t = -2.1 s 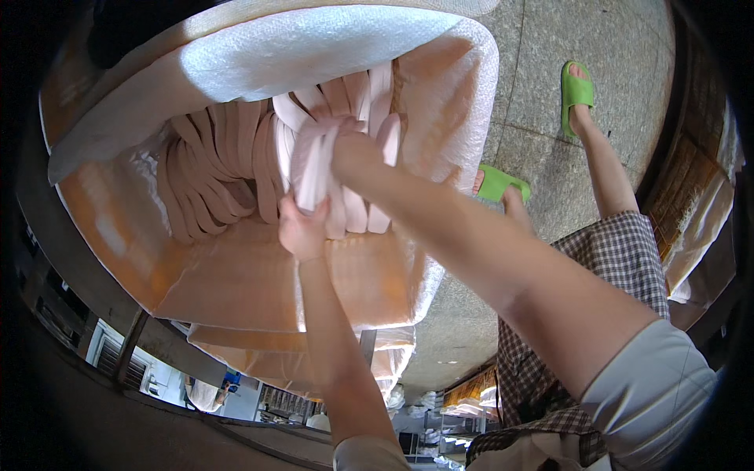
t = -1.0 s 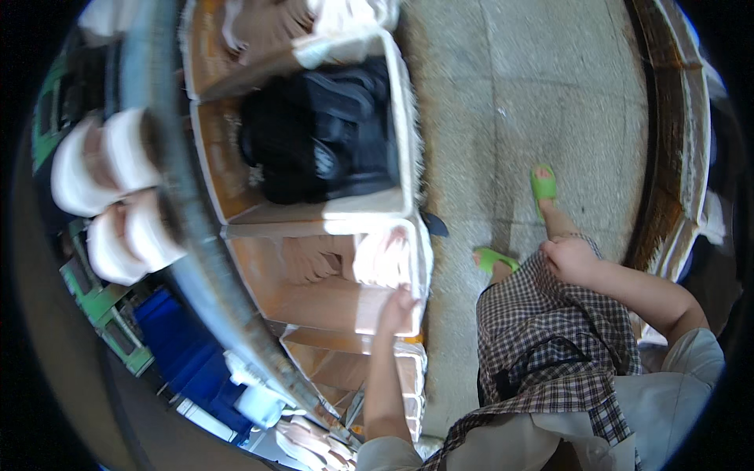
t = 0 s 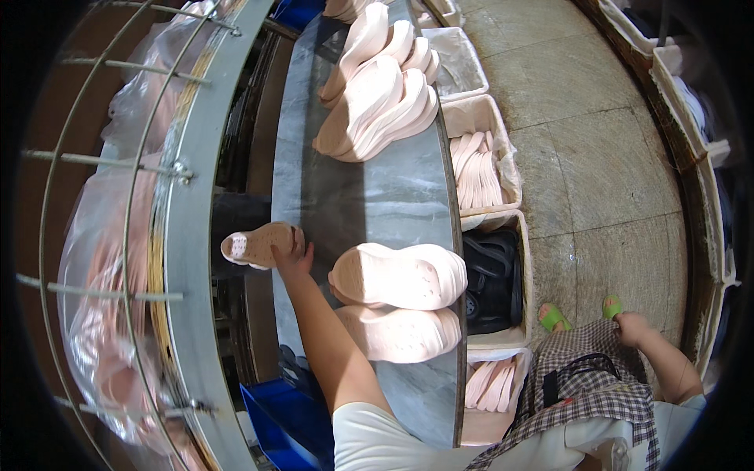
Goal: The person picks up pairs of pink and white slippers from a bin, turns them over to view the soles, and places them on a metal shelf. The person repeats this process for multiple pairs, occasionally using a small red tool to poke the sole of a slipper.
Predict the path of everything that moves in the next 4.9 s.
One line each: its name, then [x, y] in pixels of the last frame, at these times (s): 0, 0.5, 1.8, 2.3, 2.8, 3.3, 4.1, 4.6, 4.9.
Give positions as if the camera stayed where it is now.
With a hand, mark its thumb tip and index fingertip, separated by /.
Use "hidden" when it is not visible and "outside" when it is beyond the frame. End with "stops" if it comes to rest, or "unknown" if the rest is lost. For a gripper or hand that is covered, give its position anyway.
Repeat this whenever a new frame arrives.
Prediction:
stack of four pink soles: [262, 246] [263, 249] [617, 355] [567, 412] [549, 403] [540, 409] [521, 437] [509, 442] [501, 448]
left hand: [267, 244]/[286, 232] [272, 248]/[281, 234] [554, 391]/[564, 351] [534, 427]/[555, 391] [530, 397]/[553, 381] [495, 417]/[517, 383] [481, 430]/[497, 390] [468, 434]/[487, 393] [462, 438]/[479, 398]
right hand: [616, 333]/[617, 326] [627, 326]/[629, 318] [658, 358]/[632, 298] [599, 375]/[567, 376] [584, 366]/[558, 380] [598, 406]/[578, 354] [582, 459]/[583, 376] [572, 464]/[579, 378] [574, 468]/[576, 382]

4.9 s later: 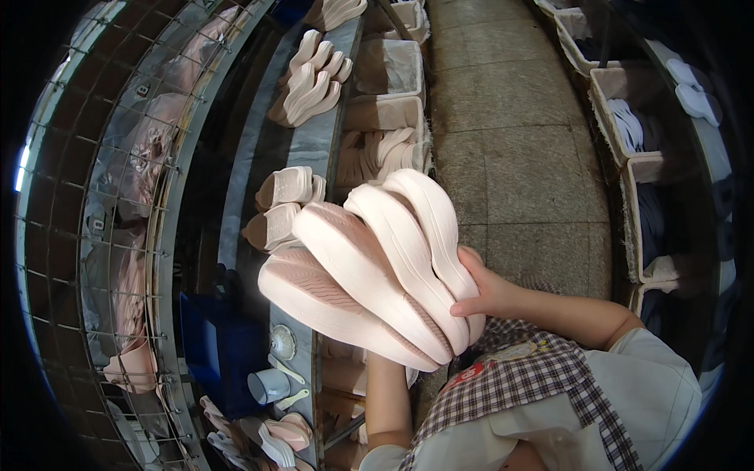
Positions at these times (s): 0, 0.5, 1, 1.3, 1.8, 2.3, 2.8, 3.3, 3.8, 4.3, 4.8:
stack of four pink soles: [379, 271] [377, 280] [381, 282] [389, 282] [399, 292] [425, 277] [415, 285] [408, 293] [405, 296] [411, 296] [419, 262]
left hand: [357, 281]/[372, 256] [352, 289]/[368, 263] [348, 286]/[363, 258] [352, 289]/[366, 261] [364, 296]/[379, 267] [381, 300]/[398, 270] [369, 309]/[387, 277] [371, 304]/[389, 272] [369, 300]/[384, 267] [373, 309]/[385, 271] [404, 249]/[412, 225]
right hand: [451, 312]/[446, 246] [446, 324]/[437, 254] [450, 315]/[440, 255] [452, 308]/[440, 246] [455, 287]/[446, 224] [479, 239]/[451, 238] [472, 269]/[451, 249] [469, 277]/[441, 251] [481, 291]/[448, 260] [494, 297]/[467, 272] [464, 271]/[441, 248]

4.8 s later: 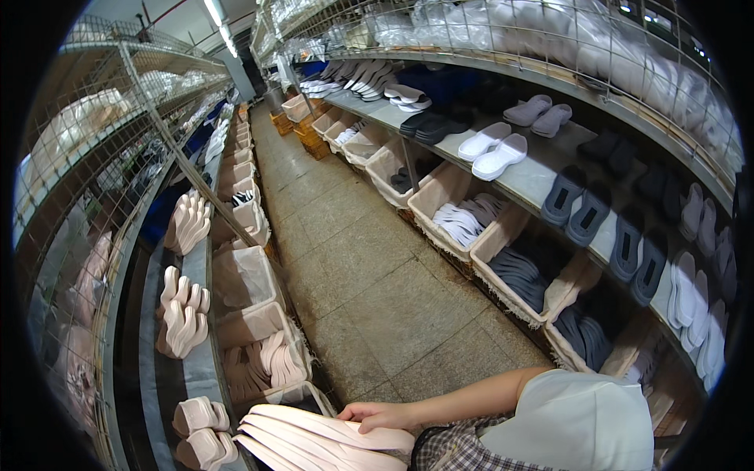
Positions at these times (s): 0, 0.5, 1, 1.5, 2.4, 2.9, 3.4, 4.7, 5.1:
stack of four pink soles: [324, 442] [320, 436] [325, 449] [321, 444] [333, 454] [336, 453] [334, 438] outside outside
left hand: [306, 437]/[305, 418] [297, 458]/[298, 435] [292, 466]/[297, 439] [300, 470]/[308, 440] outside/[295, 446] [309, 455]/[294, 443] [219, 416]/[191, 410] outside outside
right hand: [360, 433]/[336, 425] [354, 397]/[320, 400] [358, 420]/[329, 409] [352, 405]/[324, 403] [378, 408]/[349, 417] [358, 429]/[335, 425] [348, 412]/[333, 411] [408, 464]/[414, 467] [461, 450]/[464, 449]

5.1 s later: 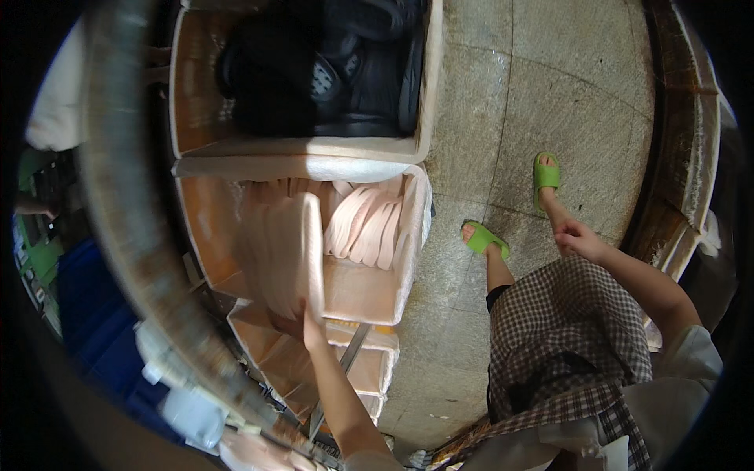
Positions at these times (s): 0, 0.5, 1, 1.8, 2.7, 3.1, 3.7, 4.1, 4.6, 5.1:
stack of four pink soles: [283, 257] [331, 218] [331, 202] [356, 222] stops
stack of three pink soles: hidden hidden hidden hidden [157, 362] [157, 362] [157, 362] [157, 362] [160, 366] [158, 345]
left hand: [303, 302]/[272, 308] [330, 254]/[308, 245] [338, 231]/[301, 229] [500, 278]/[484, 256] outside [228, 441]/[216, 436] [196, 362]/[186, 356] [203, 371]/[194, 364] [174, 383]/[167, 366] [172, 359]/[171, 350]
right hand: [558, 238]/[558, 237] [559, 233]/[560, 236] [544, 241]/[544, 243] [569, 280]/[568, 283] [561, 322]/[564, 313] [506, 340]/[513, 331] [482, 395]/[486, 385] [499, 383]/[504, 374] [494, 383]/[497, 374] [487, 387]/[491, 378]

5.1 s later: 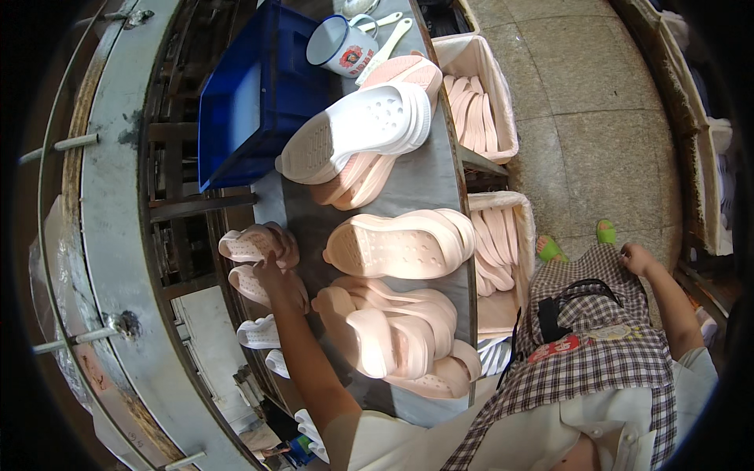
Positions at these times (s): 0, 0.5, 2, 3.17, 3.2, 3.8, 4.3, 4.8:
stack of three pink soles: [257, 245] [250, 244] [621, 305] [595, 297] [596, 298] [595, 294] [602, 313] [601, 330]
left hand: [268, 253]/[269, 255] [272, 246]/[279, 229] [601, 357]/[562, 302] [588, 285]/[593, 271] [589, 286]/[593, 272] [589, 298]/[581, 263] [597, 317]/[596, 275] [602, 319]/[600, 274]
right hand: [625, 260]/[624, 251] [625, 254]/[624, 248] [658, 298]/[617, 281] [622, 277]/[590, 301] [622, 277]/[591, 300] [642, 274]/[617, 251] [660, 306]/[641, 263] [659, 338]/[654, 280]

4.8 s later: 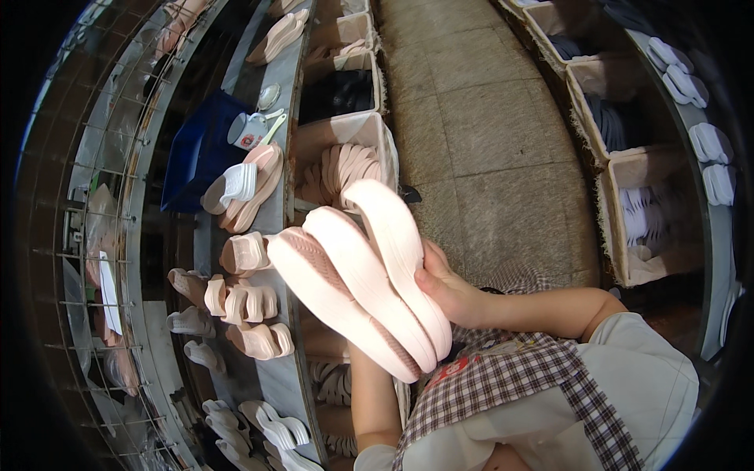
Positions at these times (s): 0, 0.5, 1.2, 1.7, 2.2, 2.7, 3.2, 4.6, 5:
stack of three pink soles: [365, 280] [366, 288] [379, 283] [383, 283] [383, 280] [377, 277] [379, 280] [373, 312] [361, 298]
left hand: [355, 266]/[361, 240] [350, 274]/[355, 245] [346, 287]/[352, 259] [350, 289]/[355, 259] [351, 295]/[358, 268] [350, 298]/[350, 272] [350, 301]/[363, 275] [339, 304]/[347, 274] [343, 300]/[353, 272]
right hand: [412, 271]/[406, 231] [407, 294]/[403, 235] [417, 323]/[407, 243] [413, 299]/[401, 227] [437, 261]/[408, 244] [433, 255]/[405, 236] [437, 265]/[413, 240] [459, 330]/[445, 305] [439, 324]/[413, 289]

